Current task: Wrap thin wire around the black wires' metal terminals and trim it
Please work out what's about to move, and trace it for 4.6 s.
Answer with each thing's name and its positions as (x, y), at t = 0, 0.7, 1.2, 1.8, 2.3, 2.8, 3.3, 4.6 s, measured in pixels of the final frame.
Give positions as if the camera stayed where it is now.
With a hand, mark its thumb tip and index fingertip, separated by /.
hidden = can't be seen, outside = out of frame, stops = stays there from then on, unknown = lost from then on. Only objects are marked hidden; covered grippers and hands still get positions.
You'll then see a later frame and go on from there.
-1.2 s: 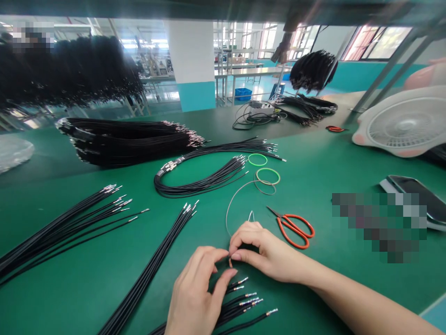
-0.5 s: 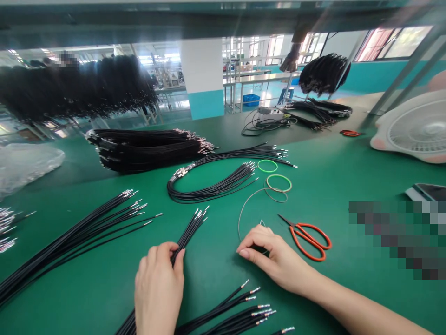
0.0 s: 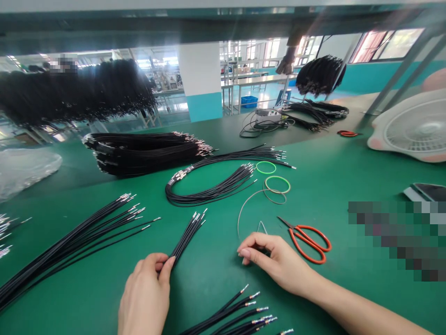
black wire with metal terminal: hidden (175, 251) (222, 258) (222, 256) (223, 261) stops
left hand: (169, 258)/(168, 261) (169, 258)/(171, 254) (218, 264)/(223, 256) (220, 259)/(226, 246) (224, 261)/(223, 258) (223, 266)/(227, 257) (224, 265)/(228, 254) (227, 258)/(226, 255)
right hand: (242, 246)/(241, 255) (237, 254)/(239, 264) (234, 258)/(233, 266) (231, 258)/(233, 270) (233, 258)/(235, 272) (234, 257)/(237, 270) (234, 258)/(237, 269) (229, 257)/(231, 270)

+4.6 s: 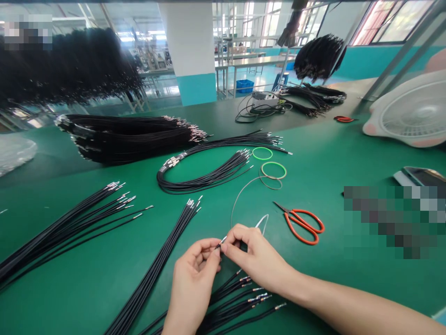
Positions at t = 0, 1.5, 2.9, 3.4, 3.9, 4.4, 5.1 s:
black wire with metal terminal: (218, 247) (214, 244) (233, 270) (234, 273) (233, 271) (227, 260) (228, 259)
left hand: (222, 243)/(221, 241) (217, 239)/(217, 248) (225, 270)/(235, 274) (223, 274)/(237, 277) (228, 276)/(239, 277) (228, 258)/(233, 263) (237, 259)/(237, 256)
right hand: (224, 242)/(226, 255) (220, 243)/(222, 256) (229, 254)/(243, 268) (230, 258)/(240, 267) (232, 255)/(241, 270) (232, 252)/(234, 259) (294, 227)/(276, 212)

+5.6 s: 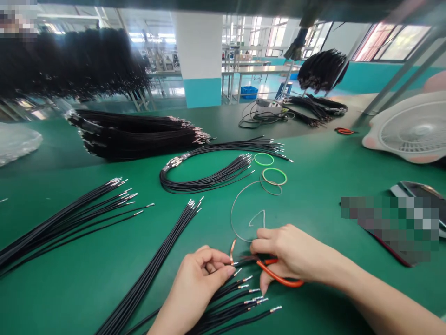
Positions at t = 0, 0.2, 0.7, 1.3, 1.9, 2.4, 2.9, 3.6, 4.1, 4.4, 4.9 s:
orange-handled scissors: (270, 268) (272, 272) (273, 276) (292, 221) (297, 214) (297, 214) (297, 214) (295, 255) (278, 287) (275, 286) (272, 279)
black wire with metal terminal: (227, 265) (230, 270) (231, 274) (229, 266) (232, 273) (233, 275) (231, 268) (232, 275) stops
left hand: (235, 265)/(234, 263) (236, 271)/(237, 269) (236, 274)/(236, 275) (234, 268)/(237, 271) (233, 272)/(236, 277) (237, 277)/(238, 281) (233, 268)/(235, 265) (239, 276)/(240, 273) (239, 279)/(240, 279) (239, 282)/(240, 281) (237, 277)/(238, 278)
right hand: (256, 290)/(263, 262) (259, 292)/(266, 267) (261, 302)/(269, 272) (293, 221)/(285, 213) (240, 276)/(235, 267) (240, 274)/(241, 276) (271, 222)/(264, 214) (287, 263)/(274, 238) (263, 304)/(272, 275) (262, 302)/(269, 275) (260, 286)/(267, 266)

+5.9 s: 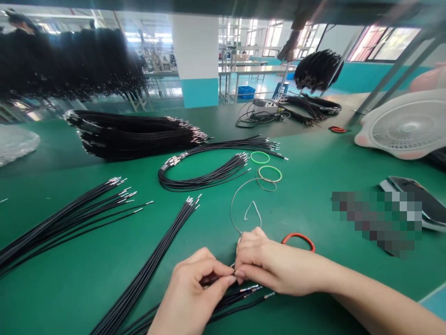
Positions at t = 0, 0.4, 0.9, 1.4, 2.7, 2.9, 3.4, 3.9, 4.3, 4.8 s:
thin copper strip with white backing: (231, 206) (232, 204) (232, 200) (233, 193) (234, 192) (234, 192) (237, 197) stops
black wire with metal terminal: (231, 276) (234, 277) (226, 265) (220, 257) hidden hidden hidden hidden hidden hidden
black wire with metal terminal: hidden hidden hidden (172, 232) (220, 236) (220, 235) (223, 237) stops
left hand: (232, 272)/(238, 280) (232, 271)/(233, 290) (217, 262)/(213, 269) (166, 238)/(168, 239) (214, 243)/(219, 239) (217, 241)/(222, 235) (218, 243)/(218, 233) (218, 246)/(219, 237) stops
right hand: (237, 268)/(242, 284) (244, 257)/(238, 244) (234, 255)/(229, 256) (242, 212)/(241, 218) (229, 219)/(227, 225) (232, 220)/(229, 225) (229, 234)/(230, 244) (231, 239)/(235, 246) stops

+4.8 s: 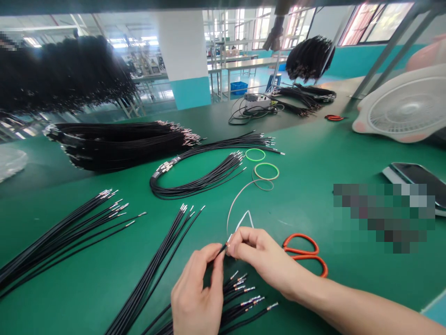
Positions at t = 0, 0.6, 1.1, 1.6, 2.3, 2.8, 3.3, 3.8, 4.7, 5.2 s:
orange-handled scissors: (300, 254) (300, 254) (300, 254) (300, 254) (227, 234) (239, 254) (246, 250) (249, 272) (247, 273) (254, 257)
black wire with metal terminal: (223, 248) (211, 245) (211, 245) (207, 243) (219, 255) (229, 269) (220, 269) (212, 268) stops
left hand: (219, 255)/(220, 247) (211, 245)/(207, 241) (211, 244)/(207, 241) (209, 243)/(206, 237) (218, 253)/(220, 250) unknown
right hand: (230, 248)/(233, 255) (234, 241)/(227, 245) (235, 236)/(227, 241) (270, 231)/(263, 236) (218, 249)/(220, 213) (223, 250)/(229, 246) (226, 256)/(228, 242) (227, 286)/(236, 260) (227, 273)/(236, 257) (230, 259)/(236, 240)

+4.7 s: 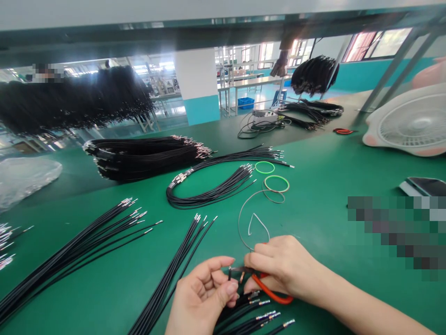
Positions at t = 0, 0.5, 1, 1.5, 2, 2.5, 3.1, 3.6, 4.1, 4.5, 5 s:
orange-handled scissors: (263, 283) (270, 265) (274, 265) (273, 261) (273, 260) (295, 218) (305, 222) stops
thin copper strip with white backing: (239, 216) (239, 216) (239, 216) (239, 216) (239, 216) (239, 216) (240, 215) (243, 217) (243, 213) (249, 214) (248, 216)
black wire with metal terminal: (229, 277) (229, 276) (234, 275) (240, 280) (240, 280) (218, 261) (210, 249) (220, 250) (229, 253) (227, 255) (233, 255)
left hand: (240, 276)/(233, 261) (239, 275)/(233, 259) (236, 271)/(233, 254) (243, 277)/(239, 259) (243, 277)/(241, 259) (223, 258)/(222, 256) (217, 252)/(211, 243) (225, 253)/(220, 245) (232, 253)/(219, 246) (230, 252)/(217, 246) (233, 256)/(228, 251)
right hand: (242, 283)/(250, 269) (246, 268)/(250, 250) (239, 266)/(245, 254) (243, 262)/(246, 246) (242, 255)/(245, 247) (296, 213)/(293, 210) (242, 262)/(237, 262) (240, 254)/(240, 257) (241, 256)/(238, 260) (243, 268)/(238, 275) (237, 253)/(241, 263)

